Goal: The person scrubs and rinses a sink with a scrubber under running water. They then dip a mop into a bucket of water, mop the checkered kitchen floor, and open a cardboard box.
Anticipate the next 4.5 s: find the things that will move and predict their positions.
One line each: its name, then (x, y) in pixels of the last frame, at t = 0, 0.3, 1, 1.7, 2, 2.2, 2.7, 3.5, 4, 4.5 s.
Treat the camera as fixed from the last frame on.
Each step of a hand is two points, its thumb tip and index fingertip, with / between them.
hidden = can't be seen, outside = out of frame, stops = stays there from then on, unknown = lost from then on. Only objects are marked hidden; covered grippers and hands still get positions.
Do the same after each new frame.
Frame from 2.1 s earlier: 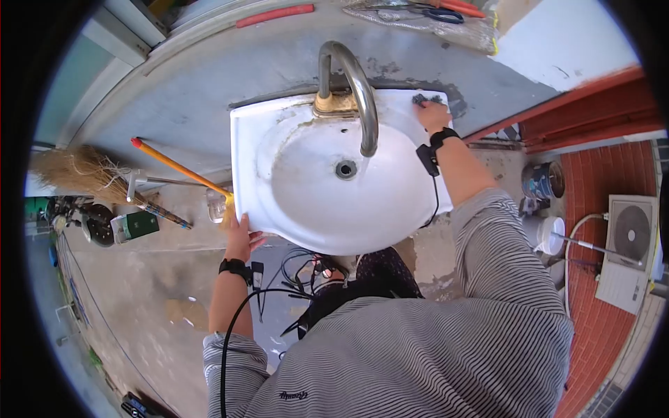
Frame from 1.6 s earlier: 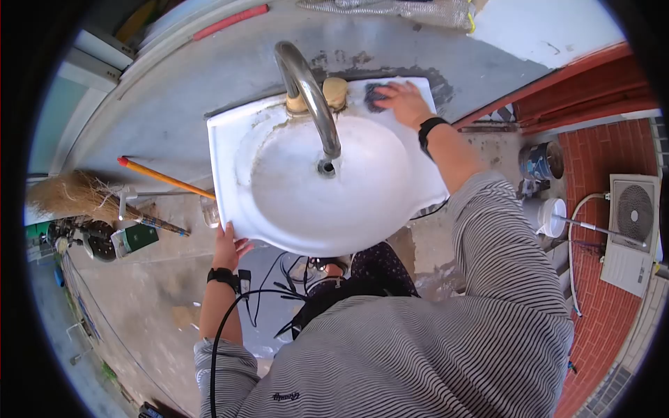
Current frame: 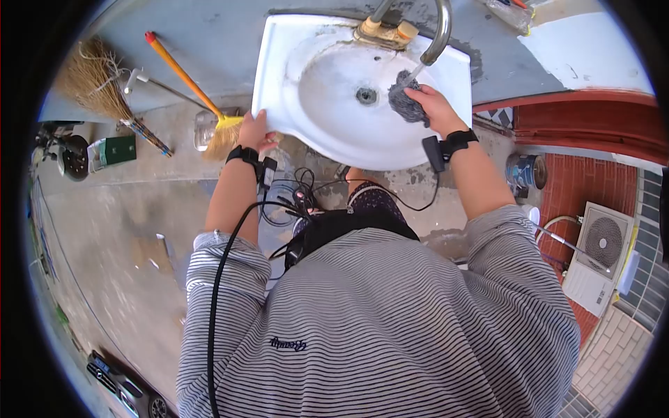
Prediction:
gray steel wool scrubber: (406, 98) (401, 139) (306, 128) (387, 94) (403, 61) (417, 54) (399, 89) (393, 98) (278, 80) (299, 24)
left hand: (266, 109)/(261, 109) (266, 108)/(258, 108) (264, 111)/(256, 110) (335, 83)/(326, 64) (387, 56)/(406, 64) (399, 50)/(422, 57) (359, 74)/(375, 74) (347, 70)/(346, 85) (262, 120)/(245, 102) (275, 128)/(247, 106)
right hand: (411, 87)/(408, 89) (403, 143)/(403, 139) (316, 145)/(302, 134) (399, 91)/(391, 88) (414, 59)/(406, 55) (430, 44)/(425, 38) (403, 90)/(404, 81) (396, 97)/(397, 87) (284, 89)/(278, 78) (301, 36)/(301, 24)

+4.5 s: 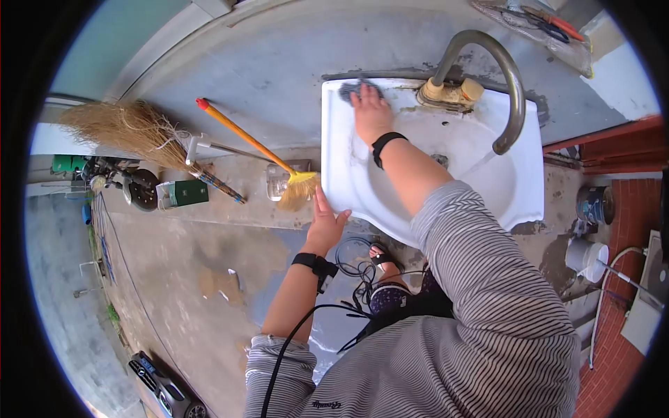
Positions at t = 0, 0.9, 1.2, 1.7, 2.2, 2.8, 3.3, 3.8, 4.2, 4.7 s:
gray steel wool scrubber: (356, 91) (424, 155) (443, 112) (344, 171) (461, 177) (376, 168) (323, 167) (368, 80) (352, 89) (335, 173)
left hand: (346, 209)/(316, 185) (347, 207)/(314, 184) (346, 207)/(313, 184) (349, 209)/(315, 185) (347, 208)/(319, 180) (360, 227)/(357, 194) (318, 244)/(299, 220) (329, 347)/(317, 341) (350, 355)/(344, 352) (337, 346)/(333, 341)
right hand: (362, 105)/(359, 90) (434, 155)/(430, 134) (437, 113)/(439, 113) (356, 184)/(349, 176) (466, 184)/(464, 177) (379, 174)/(373, 164) (337, 182)/(324, 174) (359, 98)/(357, 81) (356, 101)/(349, 86) (345, 183)/(338, 174)

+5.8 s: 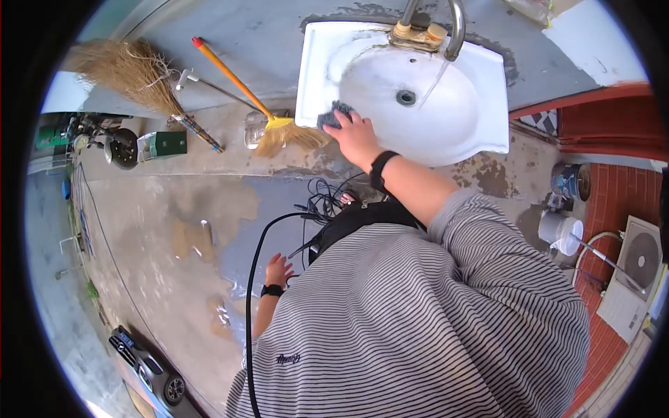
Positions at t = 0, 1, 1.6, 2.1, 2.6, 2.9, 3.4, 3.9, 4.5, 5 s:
gray steel wool scrubber: (333, 116) (393, 110) (425, 99) (448, 64) (447, 44) (468, 64) (479, 62) (496, 86) (421, 95) (298, 77)
left hand: (284, 253)/(280, 247) (283, 258)/(280, 254) (283, 257)/(282, 252) (285, 239)/(283, 236) (287, 238)/(285, 235) (291, 231)/(289, 229) (290, 239)/(288, 237) (286, 241)/(285, 239) (280, 252)/(279, 247) (291, 279)/(289, 273)
right hand: (343, 132)/(334, 126) (393, 110)/(378, 95) (434, 97)/(425, 84) (459, 62)/(452, 53) (452, 54)/(447, 44) (476, 70)/(464, 62) (487, 71)/(476, 59) (493, 92)/(487, 77) (429, 89)/(427, 74) (297, 86)/(299, 83)

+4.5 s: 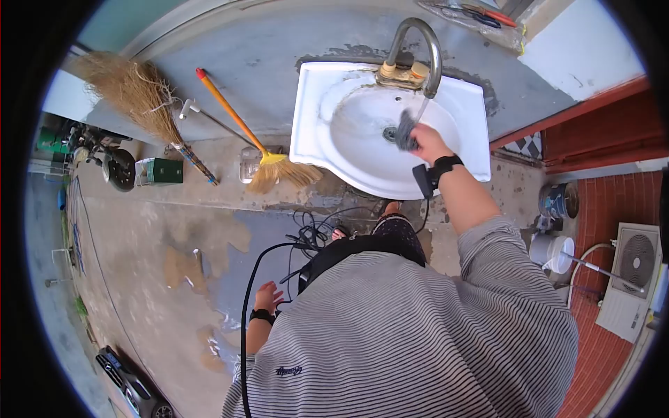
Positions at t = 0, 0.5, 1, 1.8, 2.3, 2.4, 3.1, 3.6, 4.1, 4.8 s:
gray steel wool scrubber: (406, 132) (293, 115) (365, 60) (421, 130) (367, 164) (350, 155) (353, 168) (412, 112) (412, 117) (434, 115)
left hand: (273, 282)/(272, 278) (283, 309)/(282, 304) (301, 336)/(299, 327) (280, 298)/(278, 291) (273, 291)/(276, 289) (273, 291)/(276, 289) (268, 282)/(270, 278) (252, 248)/(254, 245) (329, 130)/(332, 123) (429, 109)/(432, 111)
right hand: (412, 125)/(410, 111) (292, 124)/(293, 121) (356, 70)/(359, 62) (430, 132)/(423, 120) (378, 170)/(379, 170) (364, 166)/(363, 165) (365, 186)/(357, 172) (423, 110)/(419, 101) (418, 109)/(415, 103) (451, 145)/(456, 140)

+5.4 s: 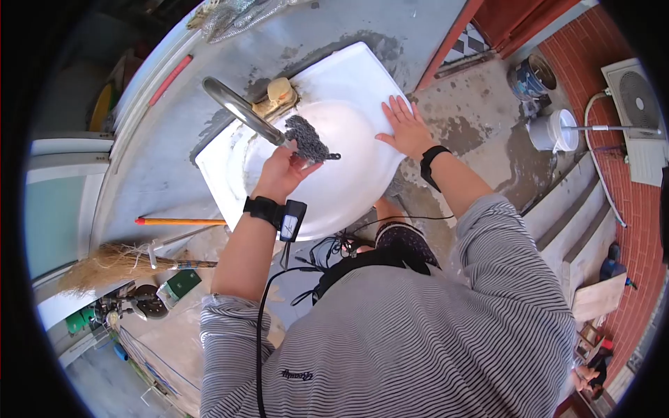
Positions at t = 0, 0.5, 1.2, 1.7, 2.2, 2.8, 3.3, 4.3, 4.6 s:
gray steel wool scrubber: (306, 140) (302, 138) (250, 185) (229, 243) (220, 248) (229, 247) (216, 169) (224, 162) (224, 162)
left hand: (295, 142)/(299, 138) (289, 148)/(292, 140) (248, 185)/(247, 182) (228, 244)/(227, 244) (219, 248)/(217, 248) (227, 249)/(224, 245) (213, 177)/(208, 174) (287, 149)/(299, 142) (282, 149)/(295, 141)
right hand: (381, 132)/(388, 100) (344, 78)/(357, 49) (301, 134)/(296, 138) (307, 227)/(306, 214) (325, 132)/(315, 142) (276, 221)/(274, 207) (311, 152)/(306, 149) (436, 112)/(429, 108) (358, 191)/(368, 164)

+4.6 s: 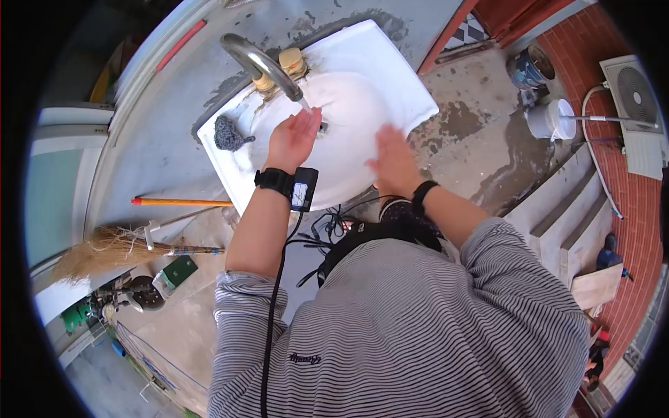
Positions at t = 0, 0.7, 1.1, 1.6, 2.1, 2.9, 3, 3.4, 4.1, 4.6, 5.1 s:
left hand: (293, 114)/(306, 107) (248, 138)/(274, 134) (230, 194)/(249, 191) (226, 216)/(240, 209) (277, 303)/(284, 297) (283, 308)/(290, 303) (285, 308)/(291, 304) (286, 284)/(292, 281) (462, 150)/(458, 150) (498, 106)/(493, 106) (527, 94)/(520, 95)
right hand: (369, 158)/(379, 131) (299, 123)/(290, 128) (331, 172)/(342, 169) (327, 143)/(321, 143) (294, 78)/(281, 66) (320, 119)/(315, 116) (354, 136)/(360, 132) (472, 172)/(470, 169) (526, 257)/(525, 262) (550, 234)/(551, 237) (588, 175)/(589, 172)

